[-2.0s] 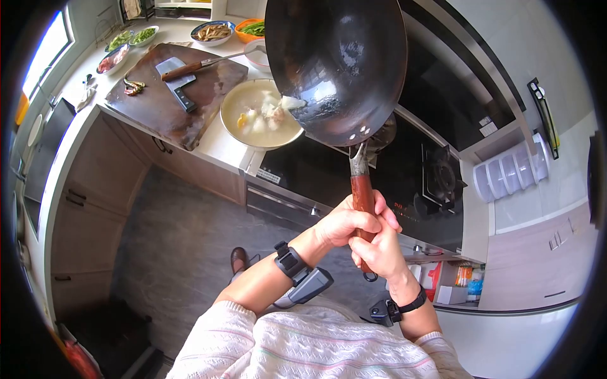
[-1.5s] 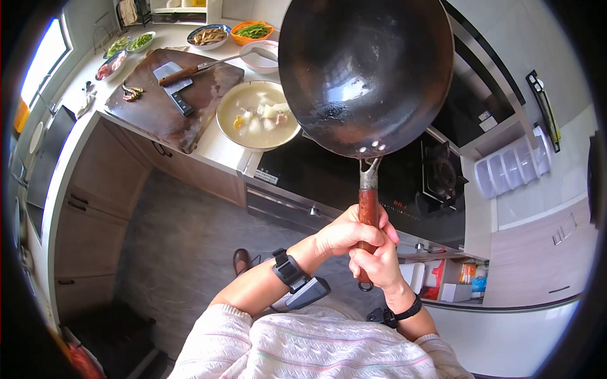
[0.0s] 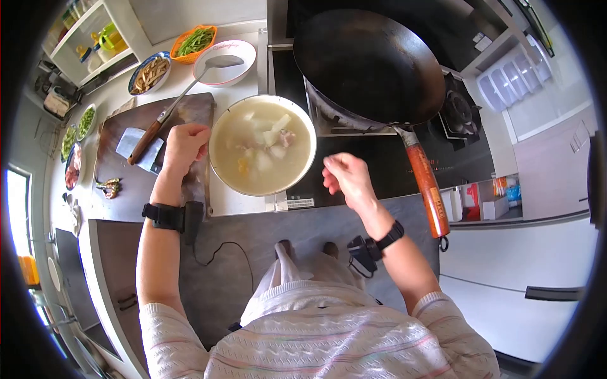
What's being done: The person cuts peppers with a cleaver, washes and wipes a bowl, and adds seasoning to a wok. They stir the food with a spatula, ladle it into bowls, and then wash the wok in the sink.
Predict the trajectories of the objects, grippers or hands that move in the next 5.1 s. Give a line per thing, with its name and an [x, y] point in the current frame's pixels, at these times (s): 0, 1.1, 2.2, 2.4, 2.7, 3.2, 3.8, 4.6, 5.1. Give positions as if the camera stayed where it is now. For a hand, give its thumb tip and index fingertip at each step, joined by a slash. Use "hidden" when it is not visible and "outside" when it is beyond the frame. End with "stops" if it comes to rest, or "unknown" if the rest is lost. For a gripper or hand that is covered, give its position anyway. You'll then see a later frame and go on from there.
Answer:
black wok with wooden handle: [368, 68] [368, 68] [368, 68] [368, 68] [368, 68] [368, 68] [368, 68] [372, 70] [192, 102]
large cream bowl of soup: [263, 145] [310, 194] [509, 198] [517, 181] [517, 164] [516, 149] [514, 147] [514, 147] hidden
left hand: [207, 133]/[209, 134] [257, 171]/[257, 173] [507, 177]/[505, 177] [515, 162]/[512, 162] [513, 147]/[511, 148] [513, 136]/[510, 136] [510, 160]/[511, 151] [455, 213]/[440, 199] outside/[289, 351]
right hand: [328, 160]/[326, 165] [364, 201]/[361, 205] [522, 209]/[519, 211] [528, 192]/[526, 194] [529, 171]/[527, 174] [527, 155]/[526, 157] [516, 184]/[514, 186] [452, 203]/[449, 205] [342, 265]/[342, 267]

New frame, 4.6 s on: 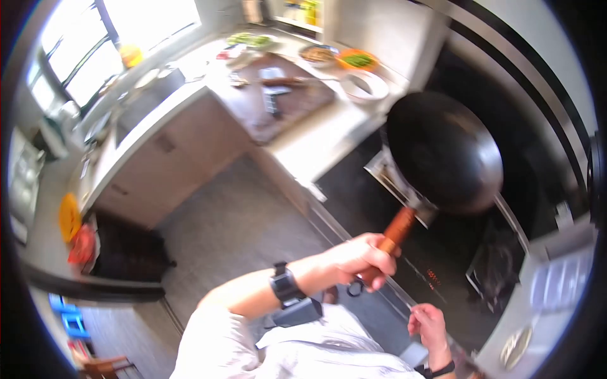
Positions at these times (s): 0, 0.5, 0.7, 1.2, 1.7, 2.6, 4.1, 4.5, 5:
black wok with wooden handle: [443, 153] [314, 73] [184, 80] [116, 114] [121, 123] [119, 122] [142, 126] stops
blue basket of peppers: hidden [164, 101] [164, 101] [164, 101] [176, 114] [167, 76] [184, 59] stops
gray scrubbing cloth: hidden hidden hidden hidden [179, 94] [179, 94] [179, 94] [176, 98] [159, 120]
left hand: [392, 269]/[395, 254] [180, 204]/[202, 196] [112, 169]/[125, 164] [99, 158]/[104, 156] [105, 127]/[110, 135] [95, 135]/[102, 142] [114, 134]/[118, 137] stops
right hand: [415, 312]/[410, 313] [290, 236]/[289, 240] [194, 176]/[196, 181] [168, 84]/[171, 86] [184, 101]/[186, 103] [181, 70]/[181, 70] [126, 89]/[122, 91] [170, 97]/[170, 98] [155, 115]/[154, 115]

